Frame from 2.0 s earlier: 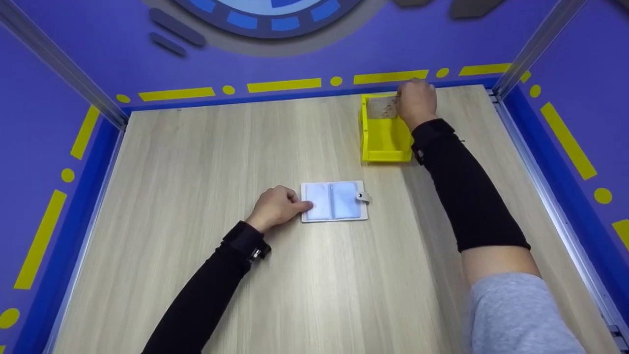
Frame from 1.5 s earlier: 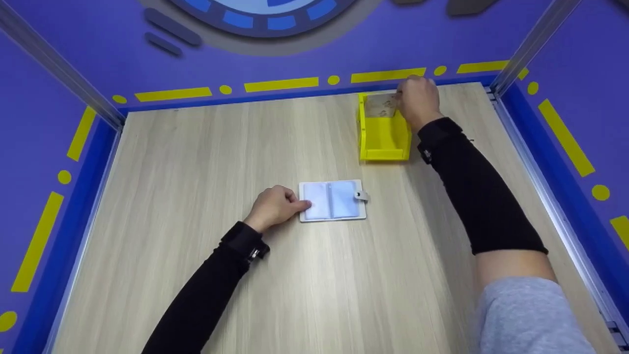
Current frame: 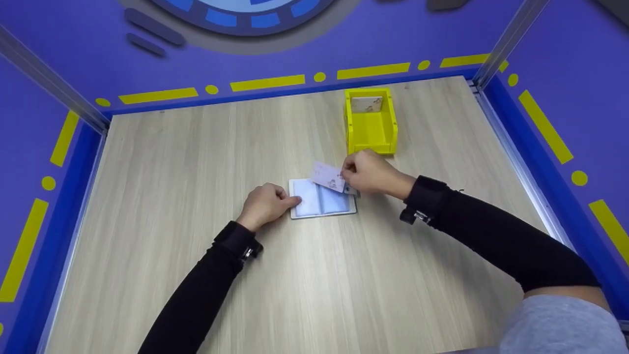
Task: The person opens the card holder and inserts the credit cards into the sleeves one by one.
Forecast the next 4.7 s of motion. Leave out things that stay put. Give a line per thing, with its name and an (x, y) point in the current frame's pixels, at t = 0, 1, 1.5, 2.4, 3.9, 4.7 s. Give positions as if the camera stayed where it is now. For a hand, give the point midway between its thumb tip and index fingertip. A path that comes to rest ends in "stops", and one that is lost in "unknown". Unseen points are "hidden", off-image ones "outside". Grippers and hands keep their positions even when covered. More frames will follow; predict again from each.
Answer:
pale pink credit card: (329, 177) (330, 186) (323, 189) (314, 192) (308, 196) (307, 196)
right hand: (346, 179) (349, 193) (345, 199) (336, 205) (326, 206) (343, 186)

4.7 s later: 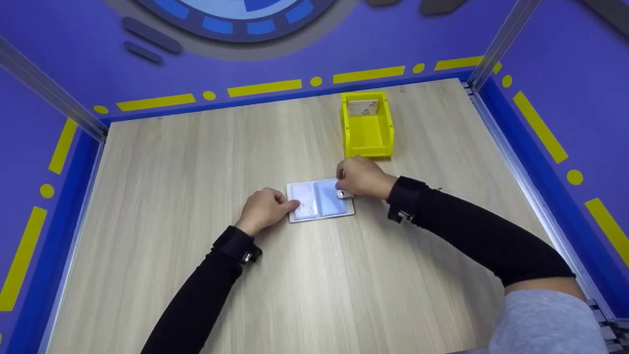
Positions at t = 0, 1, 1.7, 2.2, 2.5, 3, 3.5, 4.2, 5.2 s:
right hand: (341, 189) (335, 181) (328, 179) (307, 181) (303, 186) (302, 189) (306, 152) (364, 101) (378, 99)

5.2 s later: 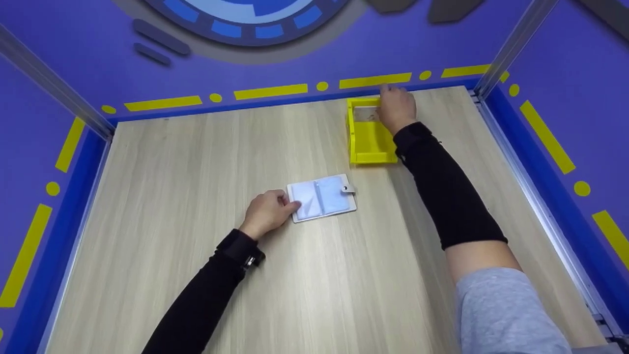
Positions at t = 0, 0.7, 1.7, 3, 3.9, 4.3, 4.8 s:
pale pink credit card: (368, 114) (369, 110) (363, 96) (330, 185) (324, 191) stops
right hand: (384, 105) (386, 103) (381, 105) (350, 193) (346, 202) stops

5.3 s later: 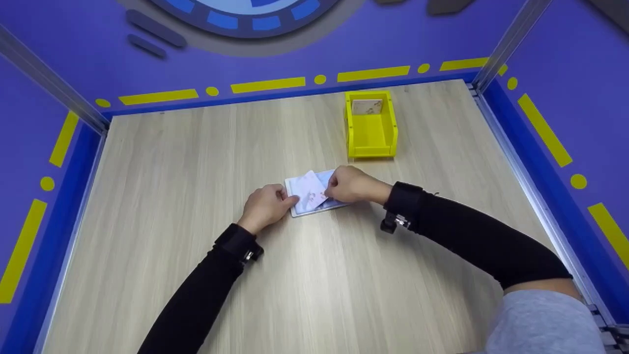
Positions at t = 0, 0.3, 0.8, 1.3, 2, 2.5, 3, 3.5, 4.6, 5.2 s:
white card holder with clear sleeves: (319, 192) (319, 192) (319, 192) (318, 191) (318, 194) (320, 194) (320, 193) (319, 192) (330, 190) (331, 197)
right hand: (334, 200) (330, 203) (328, 204) (325, 204) (320, 208) (336, 185) (350, 191) (361, 181) (336, 172) (308, 186)

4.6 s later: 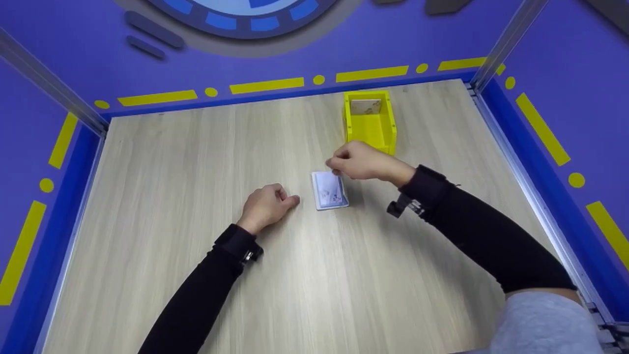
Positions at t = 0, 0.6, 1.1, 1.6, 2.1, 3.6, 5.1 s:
white card holder with clear sleeves: (329, 190) (331, 197) (329, 198) (330, 191) (330, 188) (325, 155) (319, 189)
left hand: (295, 205) (295, 204) (295, 205) (301, 197) (315, 189) (310, 195) (307, 197)
right hand: (335, 172) (307, 186) (305, 190) (329, 187) (339, 190) (329, 160) (341, 194)

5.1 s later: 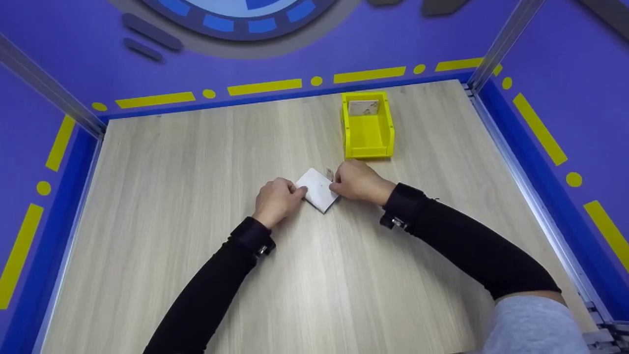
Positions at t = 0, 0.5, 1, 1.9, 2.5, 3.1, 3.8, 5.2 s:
right hand: (340, 195) (333, 205) (335, 188) (319, 196) stops

